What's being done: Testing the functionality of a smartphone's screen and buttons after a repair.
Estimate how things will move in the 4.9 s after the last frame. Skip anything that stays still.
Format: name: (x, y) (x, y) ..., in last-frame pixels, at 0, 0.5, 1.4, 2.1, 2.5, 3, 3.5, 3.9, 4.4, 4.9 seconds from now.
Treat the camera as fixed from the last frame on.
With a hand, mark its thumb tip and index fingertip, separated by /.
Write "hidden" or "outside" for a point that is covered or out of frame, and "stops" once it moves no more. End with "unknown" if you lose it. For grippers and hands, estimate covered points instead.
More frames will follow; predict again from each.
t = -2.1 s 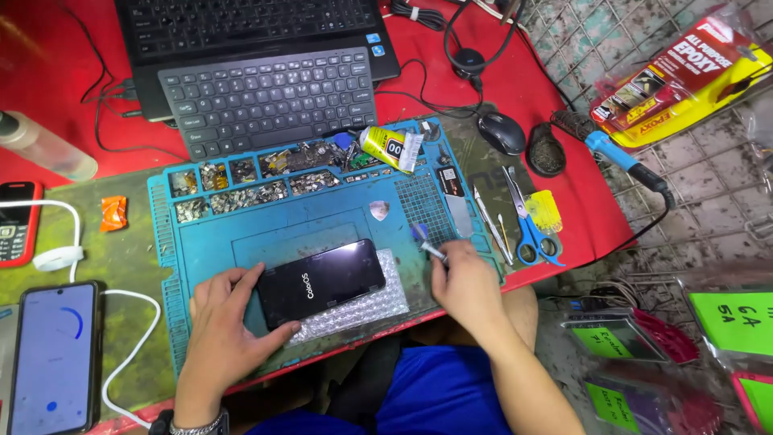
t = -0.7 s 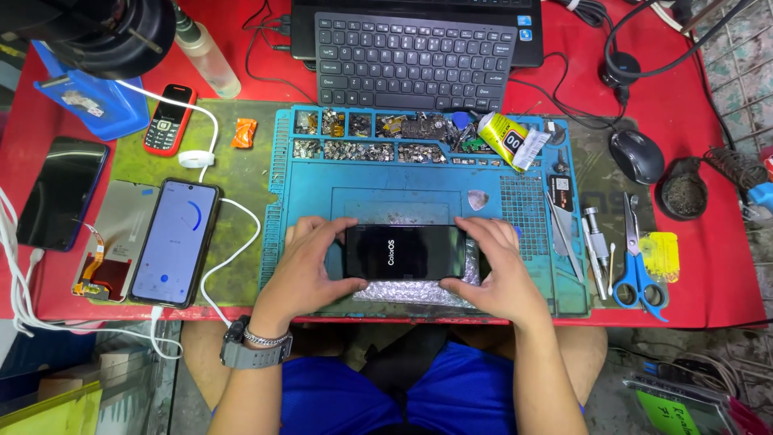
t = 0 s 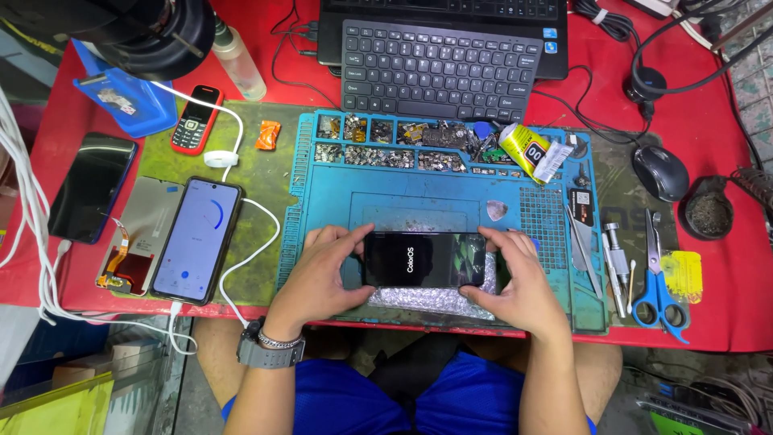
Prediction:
left hand: (367, 293)/(371, 229) (371, 284)/(369, 233) (363, 244)/(356, 250) (374, 294)/(371, 231) stops

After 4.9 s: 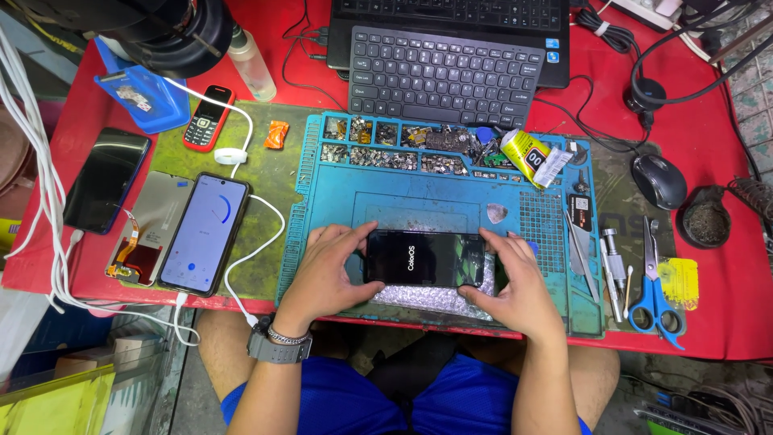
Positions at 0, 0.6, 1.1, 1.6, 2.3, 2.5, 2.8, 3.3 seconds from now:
right hand: (468, 293)/(481, 233) (469, 286)/(484, 226) (468, 284)/(488, 220) (468, 282)/(487, 221) (471, 285)/(489, 224) (468, 282)/(488, 219) (467, 282)/(488, 219) (472, 276)/(493, 215)

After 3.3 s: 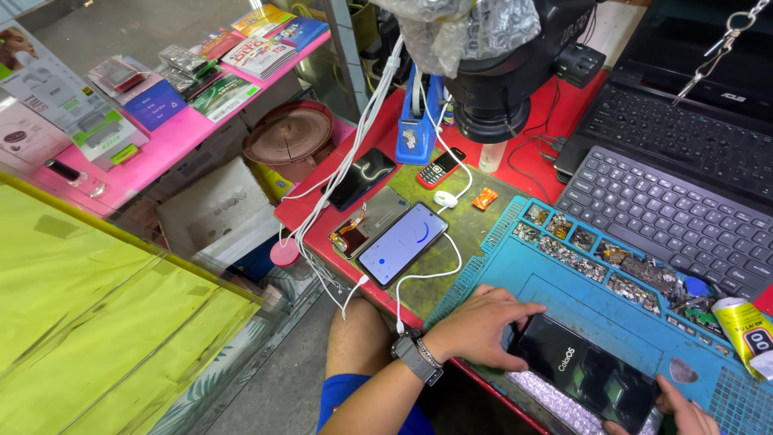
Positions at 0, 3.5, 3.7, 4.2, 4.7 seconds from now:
black touchscreen smartphone: (583, 371) (585, 382) (569, 384) (572, 369) (578, 369)
left hand: (525, 369)/(547, 312) (528, 380)/(554, 322) (515, 384)/(541, 325) (519, 371)/(541, 311) (514, 370)/(539, 313)
right hand: (605, 419)/(660, 370) outside/(660, 383) outside/(639, 391) (602, 424)/(647, 376) (609, 434)/(659, 381)

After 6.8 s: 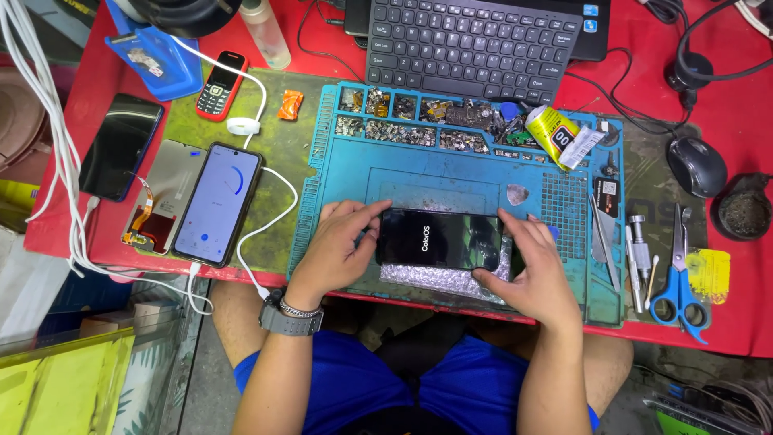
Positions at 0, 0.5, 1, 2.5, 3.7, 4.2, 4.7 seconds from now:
left hand: (373, 235)/(389, 206) (374, 233)/(390, 208) (374, 238)/(387, 208) (382, 234)/(389, 210) (378, 238)/(389, 213) (392, 269)/(394, 202) (391, 268)/(394, 204)

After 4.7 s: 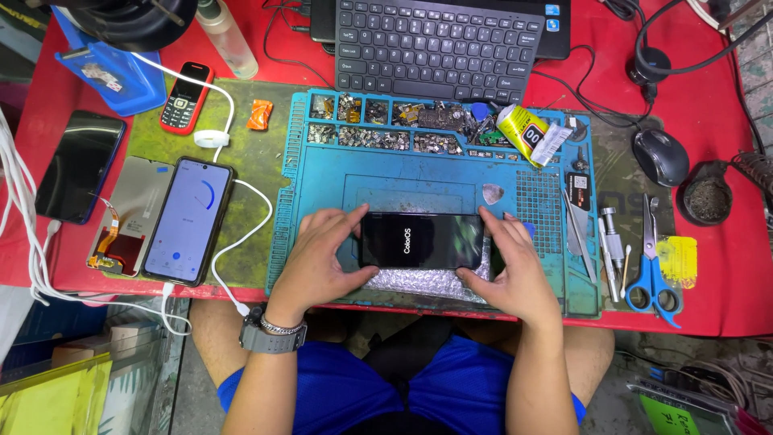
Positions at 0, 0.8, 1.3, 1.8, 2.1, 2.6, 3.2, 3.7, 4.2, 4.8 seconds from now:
black touchscreen smartphone: (422, 240) (420, 241) (421, 241) (422, 241) (422, 241) (420, 234) (398, 190) (420, 191) (421, 197) (422, 197)
left hand: (371, 274)/(369, 209) (372, 275)/(369, 210) (373, 273)/(370, 210) (373, 273)/(370, 210) (372, 273)/(369, 209) (369, 263)/(361, 200) (365, 182)/(367, 154) (390, 169)/(401, 142) (389, 183)/(405, 168) (388, 185)/(402, 169)
right hand: (463, 275)/(481, 211) (461, 274)/(475, 213) (462, 274)/(480, 211) (462, 274)/(477, 214) (462, 274)/(477, 213) (459, 269)/(481, 211) (399, 264)/(441, 193) (452, 222)/(435, 207) (453, 224)/(436, 211) (436, 244)/(432, 214)

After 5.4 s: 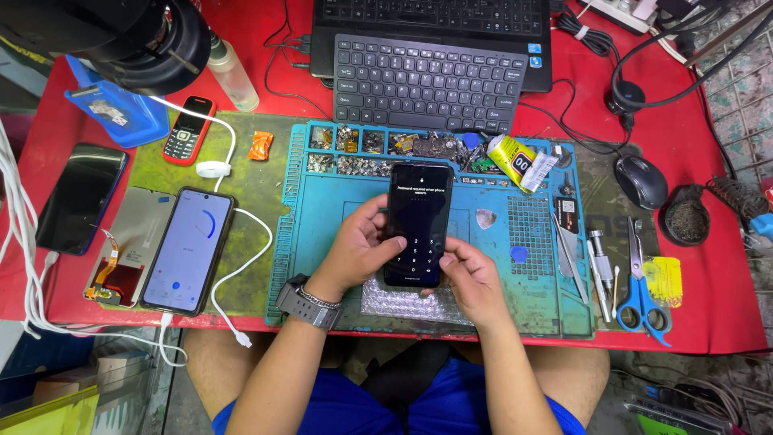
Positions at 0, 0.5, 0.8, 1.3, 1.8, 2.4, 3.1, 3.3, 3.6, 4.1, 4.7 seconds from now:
black touchscreen smartphone: (418, 225) (410, 225) (408, 228) (414, 228) (415, 228) (412, 228) (421, 228) (424, 228) (423, 227) (424, 228) (433, 232)
left hand: (408, 242)/(409, 194) (413, 241)/(402, 203) (418, 243)/(397, 205) (404, 248)/(405, 203) (414, 253)/(406, 199) (421, 258)/(401, 200) (405, 257)/(407, 190) (397, 259)/(401, 193) (399, 258)/(404, 191) (407, 252)/(418, 205) (412, 260)/(419, 208)
right hand: (442, 259)/(430, 241) (427, 279)/(424, 240) (427, 288)/(425, 243) (434, 278)/(427, 242) (430, 280)/(426, 241) (430, 287)/(428, 241) (436, 273)/(432, 243) (437, 275)/(434, 241) (438, 279)/(433, 239) (436, 276)/(433, 239) (432, 249)/(437, 256)

